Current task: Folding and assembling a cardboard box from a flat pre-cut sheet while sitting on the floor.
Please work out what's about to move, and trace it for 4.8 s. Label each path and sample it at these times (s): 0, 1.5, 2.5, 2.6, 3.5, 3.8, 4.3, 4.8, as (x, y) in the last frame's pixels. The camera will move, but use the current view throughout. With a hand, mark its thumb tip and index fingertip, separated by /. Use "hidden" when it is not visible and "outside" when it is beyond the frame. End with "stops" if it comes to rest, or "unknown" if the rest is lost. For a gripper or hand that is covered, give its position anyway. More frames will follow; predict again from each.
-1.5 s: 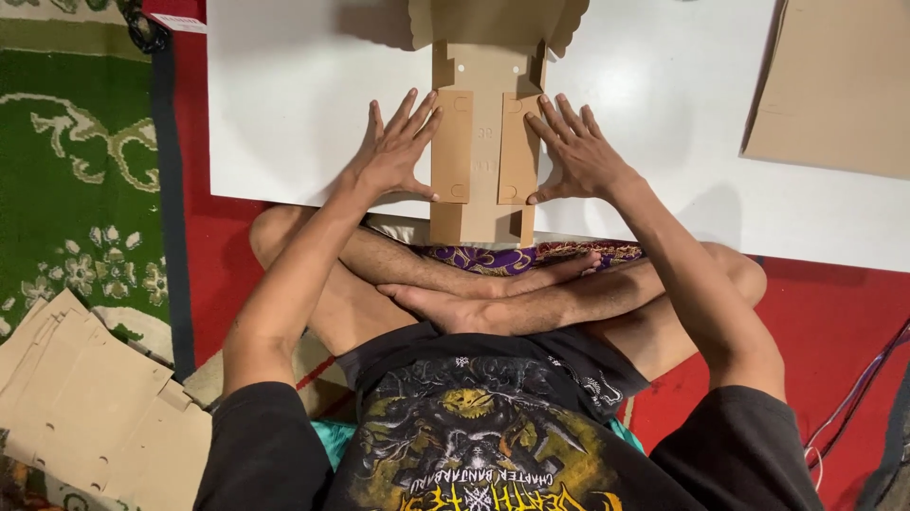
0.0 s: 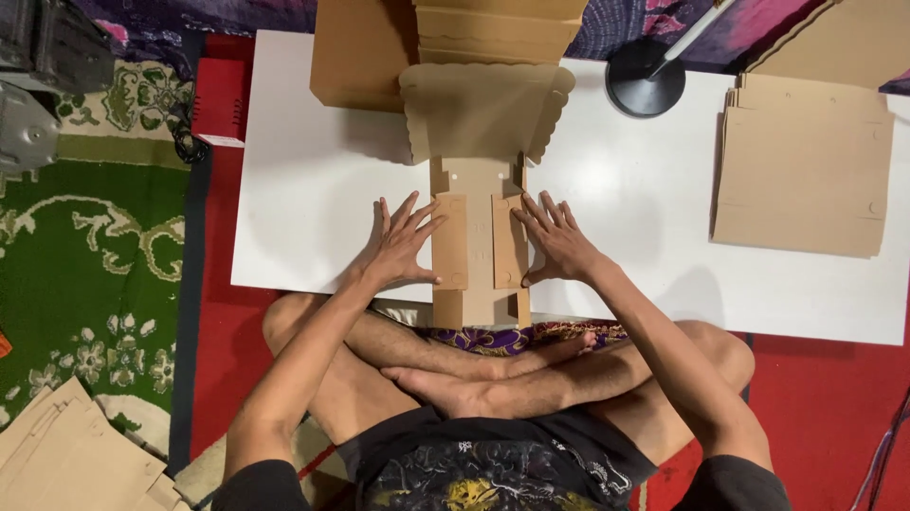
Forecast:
brown cardboard box blank with scalloped lid: (479, 185) (485, 200) (484, 197) (483, 196) (475, 191) (479, 188) (486, 195) (492, 203)
left hand: (440, 283)/(443, 220) (444, 299)/(448, 228) (447, 296)/(448, 247) (449, 296)/(449, 237) (437, 210)/(438, 208) (437, 231)/(436, 214) (448, 296)/(446, 229) (449, 299)/(448, 297)
right hand: (524, 283)/(515, 210) (525, 303)/(517, 228) (527, 297)/(522, 240) (528, 296)/(521, 232) (522, 209)/(521, 211) (530, 233)/(526, 211) (527, 303)/(520, 229) (537, 303)/(537, 302)

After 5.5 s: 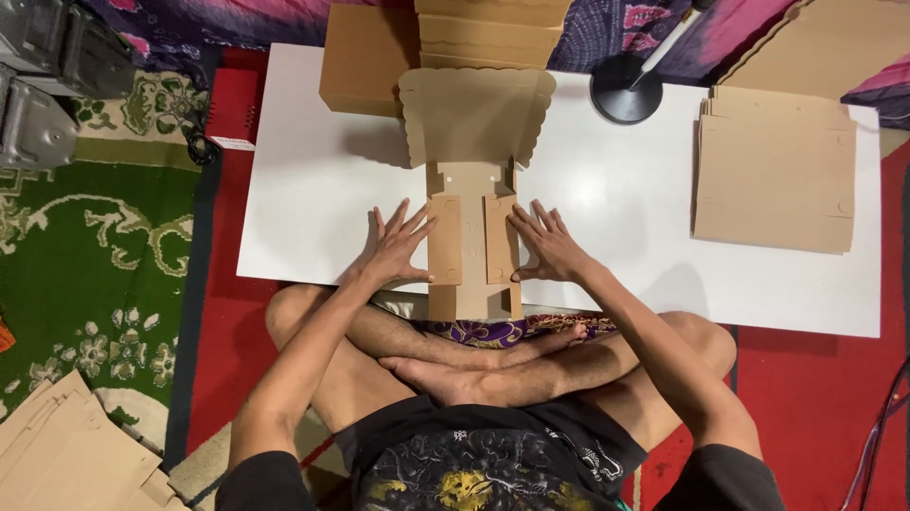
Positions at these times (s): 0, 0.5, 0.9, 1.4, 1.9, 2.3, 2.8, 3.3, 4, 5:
left hand: (434, 278)/(436, 219) (430, 218)/(427, 210) (426, 203)/(427, 202) (440, 279)/(434, 218) (442, 294)/(441, 247) (442, 288)/(443, 271) (444, 286)/(439, 231) (439, 262)/(436, 221) (432, 220)/(433, 204) (443, 290)/(442, 261)
right hand: (509, 278)/(508, 214) (516, 224)/(508, 206) (514, 206)/(509, 202) (516, 276)/(514, 218) (521, 293)/(516, 255) (523, 287)/(518, 276) (522, 280)/(510, 225) (516, 268)/(508, 214) (520, 213)/(514, 197) (524, 293)/(521, 275)

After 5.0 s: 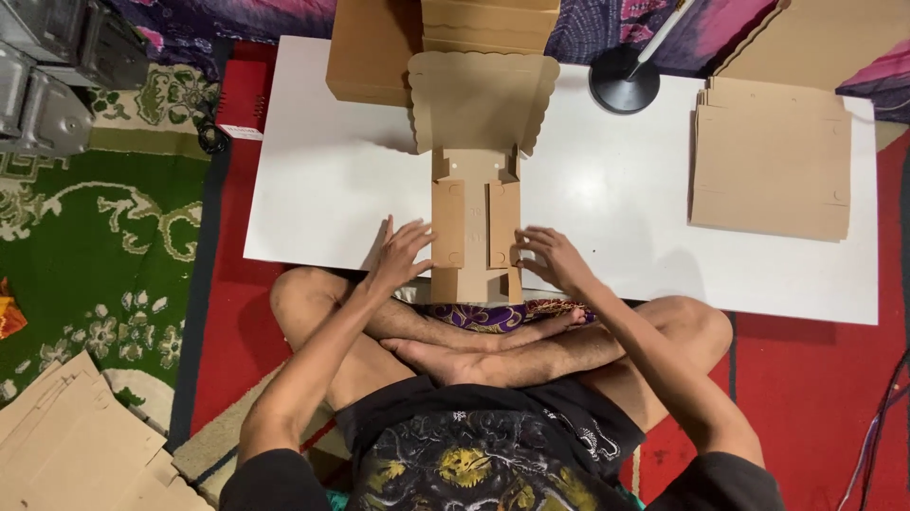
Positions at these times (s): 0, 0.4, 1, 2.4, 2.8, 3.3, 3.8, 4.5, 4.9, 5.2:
left hand: (439, 262)/(437, 234) (435, 265)/(438, 247) (434, 267)/(440, 202) (486, 237)/(489, 202) stops
right hand: (518, 264)/(514, 247) (516, 263)/(511, 248) (512, 265)/(505, 195) (512, 201)/(514, 192) (521, 197)/(549, 168) (524, 199)/(531, 198) (520, 210)/(529, 228) (520, 209)/(530, 210) (508, 222)/(511, 198) (539, 246)/(542, 268)

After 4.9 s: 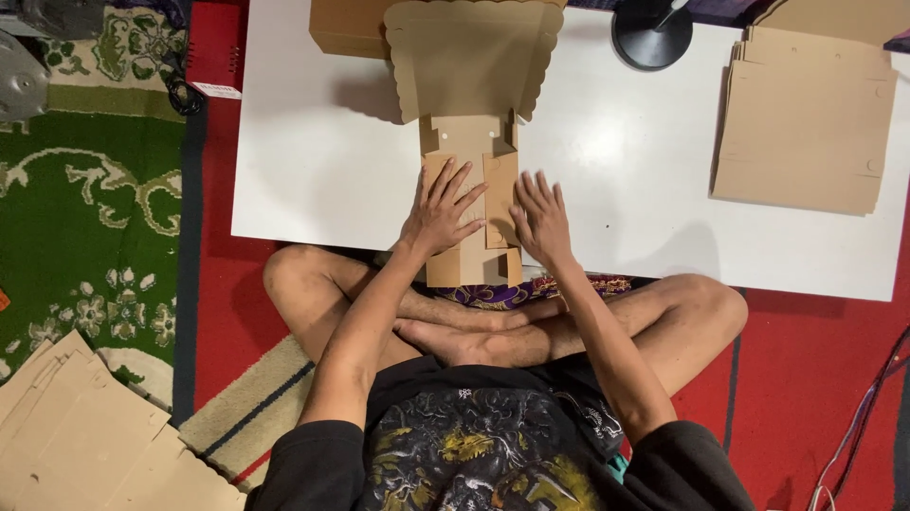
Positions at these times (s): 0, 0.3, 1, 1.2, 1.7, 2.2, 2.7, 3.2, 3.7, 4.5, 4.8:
brown cardboard box blank with scalloped lid: (469, 142) (470, 141) (471, 142) (476, 143) (481, 150) (484, 155) (479, 149) (468, 153) (478, 149) (487, 164) (492, 170)
left hand: (487, 220)/(486, 184) (486, 219)/(485, 184) (481, 215)/(486, 185) (467, 197)/(469, 183) (443, 216)/(442, 195) (450, 222)/(441, 186) (450, 219)/(430, 184) (430, 246)/(426, 221) (450, 258)/(446, 226) (475, 251)/(460, 218) (486, 267)/(464, 225)
right hand: (509, 207)/(514, 179) (542, 230)/(545, 253) (512, 220)/(521, 188) (511, 219)/(514, 192) (518, 225)/(520, 197) (520, 219)/(531, 186) (512, 214)/(522, 183) (532, 259)/(523, 238) (517, 264)/(511, 233) (502, 253)/(512, 219) (506, 252)/(519, 218)

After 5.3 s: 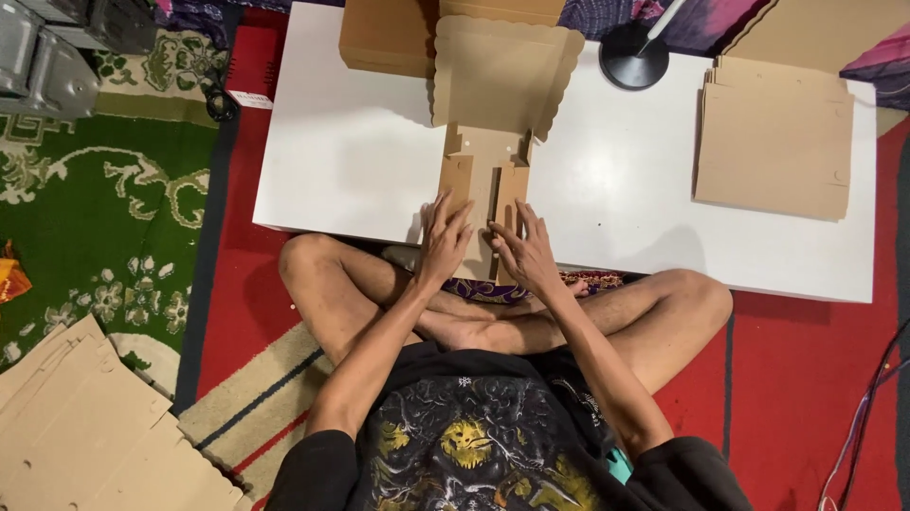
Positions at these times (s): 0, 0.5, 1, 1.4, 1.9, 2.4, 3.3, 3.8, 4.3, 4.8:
brown cardboard box blank with scalloped lid: (489, 152) (491, 148) (484, 152) (483, 152) (471, 146) (476, 137) (473, 179) stops
left hand: (474, 222)/(472, 201) (430, 212)/(427, 205) (413, 240)/(428, 221) (444, 299)/(467, 236) (426, 263)/(404, 247) (439, 268)/(427, 238) (433, 179)/(433, 162) (429, 167)/(434, 162) (432, 164)/(437, 150) (433, 156)/(432, 152)
right hand: (492, 240)/(490, 224) (556, 212)/(551, 217) (543, 246)/(536, 225) (530, 283)/(486, 249) (531, 265)/(539, 257) (522, 274)/(512, 251) (524, 164)/(513, 151) (512, 168)/(512, 161) (510, 159)/(531, 133) (517, 159)/(518, 154)

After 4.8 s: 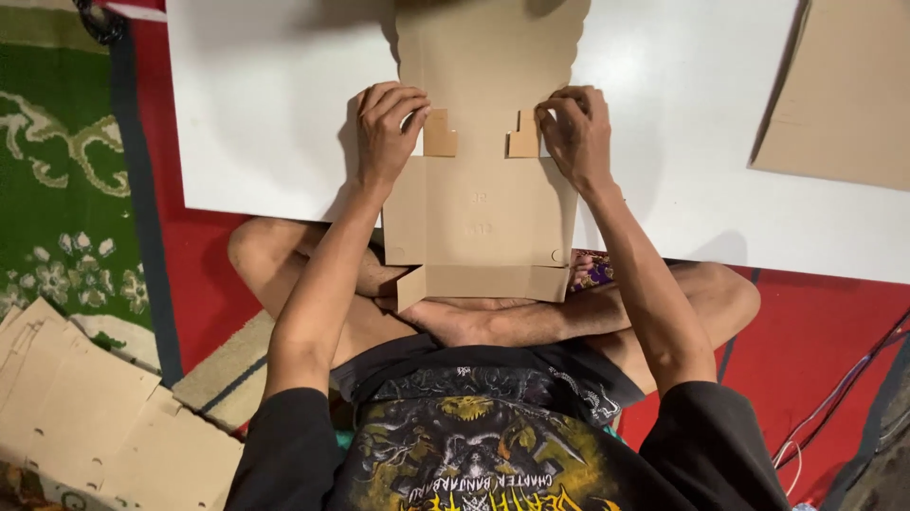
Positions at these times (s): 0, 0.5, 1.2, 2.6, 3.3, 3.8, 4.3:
left hand: (429, 108)/(428, 104) (421, 133)/(428, 109) (430, 116)/(426, 118) (435, 137)/(432, 87) (434, 114)/(433, 98) (436, 132)/(433, 89) (441, 118)/(433, 95)
right hand: (539, 113)/(542, 108) (536, 136)/(542, 116) (535, 124)/(544, 123) (538, 131)/(546, 115) (543, 114)/(544, 115) (537, 139)/(545, 109) (531, 131)/(546, 114)

